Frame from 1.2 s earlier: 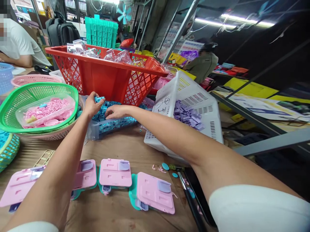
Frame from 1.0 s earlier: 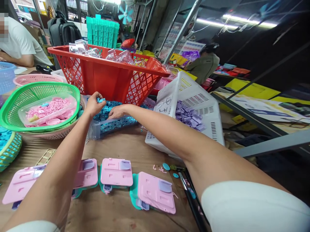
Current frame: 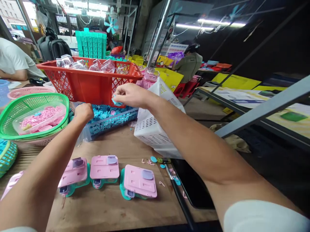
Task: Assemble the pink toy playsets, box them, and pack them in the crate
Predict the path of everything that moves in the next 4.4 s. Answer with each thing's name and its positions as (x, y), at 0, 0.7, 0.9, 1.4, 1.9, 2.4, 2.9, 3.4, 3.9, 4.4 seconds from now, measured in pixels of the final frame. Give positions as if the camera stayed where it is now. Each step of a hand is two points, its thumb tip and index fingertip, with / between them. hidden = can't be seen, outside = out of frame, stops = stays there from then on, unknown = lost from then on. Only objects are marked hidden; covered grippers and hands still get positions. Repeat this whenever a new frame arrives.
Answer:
small blue plastic piece: (117, 102) (168, 123) (170, 126) (108, 102) (169, 167) (159, 202) (156, 195) (157, 196) (145, 166) (161, 173)
small blue plastic piece: hidden (114, 133) (118, 143) (115, 168) (113, 191) (110, 186) stops
small blue plastic piece: hidden hidden hidden hidden hidden (96, 203) (91, 205) (90, 201) (90, 197) (89, 194)
left hand: (97, 115)/(93, 111) (115, 141)/(108, 135) (120, 154)/(113, 146) (87, 124)/(84, 118) (106, 198)/(108, 190) (105, 200)/(103, 185) (102, 206)/(98, 195) (97, 201)/(95, 187) (98, 201)/(99, 195) (133, 190)/(129, 178)
right hand: (114, 101)/(119, 101) (173, 119)/(179, 120) (175, 124)/(181, 124) (116, 102)/(118, 106) (164, 176)/(171, 167) (167, 218)/(168, 218) (163, 205)/(163, 203) (160, 202)/(158, 198) (157, 180)/(155, 182) (175, 179)/(170, 181)

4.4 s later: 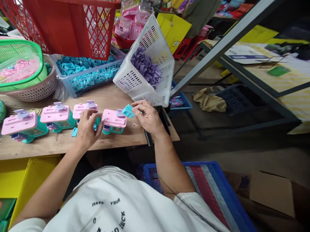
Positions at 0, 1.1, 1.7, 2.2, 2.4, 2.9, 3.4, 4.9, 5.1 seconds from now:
pink toy lid: (114, 119) (115, 117) (116, 115) (118, 118) (119, 120) (120, 113) (126, 119) (124, 122) (124, 122)
teal toy house body: (113, 130) (114, 129) (118, 128) (121, 128) (122, 128) (122, 123) (125, 129) (123, 132) (122, 132)
small purple plastic piece: (120, 113) (120, 120) (124, 112) (129, 104) (126, 107) (126, 103) (134, 111) (130, 117) (130, 116)
small blue plastic piece: (128, 111) hidden hidden hidden (130, 122) (130, 122) hidden hidden hidden
left hand: (103, 121)/(102, 115) (119, 128)/(109, 110) (117, 124)/(112, 111) (122, 132)/(115, 110) (117, 133)/(116, 111) (115, 126)/(115, 108) (121, 131)/(125, 109) (124, 135)/(119, 110) (121, 136)/(120, 111)
right hand: (133, 107)/(132, 113) (116, 122)/(121, 119) (117, 118)/(121, 117) (119, 103)/(121, 101) (120, 103)/(117, 100) (124, 107)/(124, 102) (131, 110)/(132, 108) (125, 117)/(127, 115) (125, 117)/(126, 115)

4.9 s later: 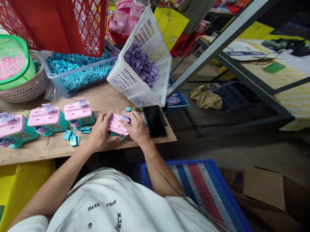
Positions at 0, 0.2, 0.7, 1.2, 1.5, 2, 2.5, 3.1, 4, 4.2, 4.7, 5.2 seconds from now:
pink toy lid: (119, 124) (118, 124) (116, 124) (126, 116) (132, 115) (115, 132) (118, 124) (112, 121) (109, 125) (121, 126) (122, 124) (119, 119)
teal toy house body: (117, 135) (116, 135) (117, 136) (116, 129) (114, 130) (112, 133) (110, 135) (109, 135) (100, 135) (116, 137) (119, 135) (117, 131)
small purple plastic piece: (125, 119) (125, 118) (125, 117) (137, 112) (144, 113) (115, 135) (113, 123) (112, 123) (132, 119) (125, 117) (125, 115) (122, 113)
left hand: (119, 138)/(113, 112) (116, 139)/(113, 112) (117, 136)/(110, 112) (119, 137)/(113, 117) (118, 136)/(105, 114) (117, 120)/(121, 118) (112, 108)/(116, 112) (112, 113)/(116, 114) (125, 122)/(129, 122) (118, 118)/(120, 114) (115, 117)/(119, 114) (113, 114)/(115, 111)
right hand: (119, 119)/(121, 116) (119, 119)/(121, 116) (121, 120)/(120, 117) (120, 126)/(130, 103) (121, 125)/(139, 103) (118, 144)/(116, 114) (113, 133)/(116, 114) (110, 124)/(109, 122) (125, 122)/(126, 113) (125, 117)/(124, 111) (121, 120)/(117, 116) (124, 120)/(118, 115)

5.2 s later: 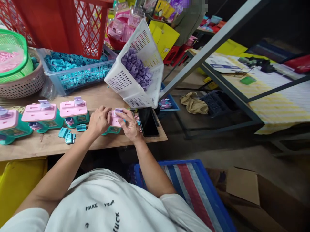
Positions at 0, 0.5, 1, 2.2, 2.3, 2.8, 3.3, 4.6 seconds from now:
pink toy lid: (115, 119) (116, 111) (115, 111) (106, 117) stops
teal toy house body: (113, 130) (114, 121) (113, 121) (106, 125) stops
small blue plastic piece: hidden (122, 118) (123, 121) (101, 99) (102, 103) (106, 105) (106, 108) hidden
small blue plastic piece: (81, 128) (81, 128) (81, 128) (81, 128) (81, 128) (81, 128) (81, 128) (66, 104)
left hand: (110, 113)/(111, 110) (114, 110)/(117, 103) (113, 112)/(117, 106) (104, 104)/(96, 101) (102, 105)/(97, 102) (104, 104)/(101, 104) (104, 105)/(102, 107) (62, 102)/(65, 102)
right hand: (120, 119)/(115, 113) (126, 113)/(120, 107) (123, 123)/(122, 121) (103, 102)/(102, 99) (104, 104)/(103, 102) (106, 106)/(105, 103) (108, 108)/(105, 105) (68, 100)/(67, 102)

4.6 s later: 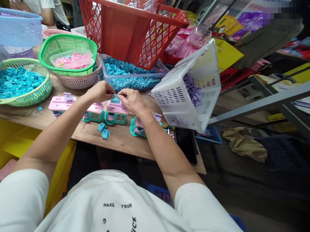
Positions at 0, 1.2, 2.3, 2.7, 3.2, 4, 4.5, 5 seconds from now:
small blue plastic piece: (101, 127) (101, 127) (97, 125) (90, 96) (88, 100) stops
small blue plastic piece: (106, 134) (106, 134) (106, 134) (106, 134) (106, 134) (101, 130) (91, 127) (74, 126)
left hand: (113, 97)/(114, 98) (111, 100)/(113, 101) (91, 129)/(95, 129) (84, 97)/(89, 96) (86, 100)/(88, 98) (93, 134)/(97, 132) (85, 132)/(89, 130) (71, 126)/(75, 124)
right hand: (118, 97)/(116, 98) (117, 99)/(116, 102) (96, 125)/(96, 119) (87, 98)/(87, 98) (87, 101)/(87, 101) (97, 133)/(98, 128) (86, 133)/(88, 131) (72, 132)/(72, 129)

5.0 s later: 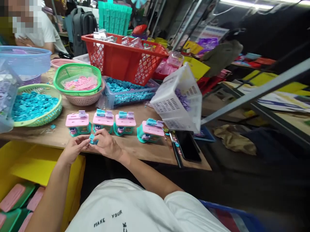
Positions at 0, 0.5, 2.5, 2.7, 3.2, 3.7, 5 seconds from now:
pink toy lid: (153, 129) (153, 129) (153, 129) (153, 129) (153, 129) (153, 129) (141, 129)
teal toy house body: (148, 137) (148, 137) (148, 137) (148, 137) (148, 137) (148, 137) (140, 138)
small blue plastic piece: (152, 122) (152, 122) (152, 122) (152, 122) (152, 122) (152, 122) (141, 123)
small blue plastic piece: (93, 139) (73, 115) stops
pink and teal toy house: (78, 123) (78, 123) (74, 128) (75, 124) (81, 120) (81, 120) (84, 124)
left hand: (94, 139)/(93, 137) (71, 117)/(73, 115) (71, 115)/(73, 117) (70, 114)/(70, 115) (82, 98)/(76, 97) (122, 111)/(120, 104) (87, 129)/(85, 116)
right hand: (92, 145)/(92, 142) (74, 117)/(72, 114) (72, 119)/(72, 117) (77, 105)/(76, 100) (137, 62)/(143, 48) (121, 111)/(118, 105) (142, 134)/(132, 116)

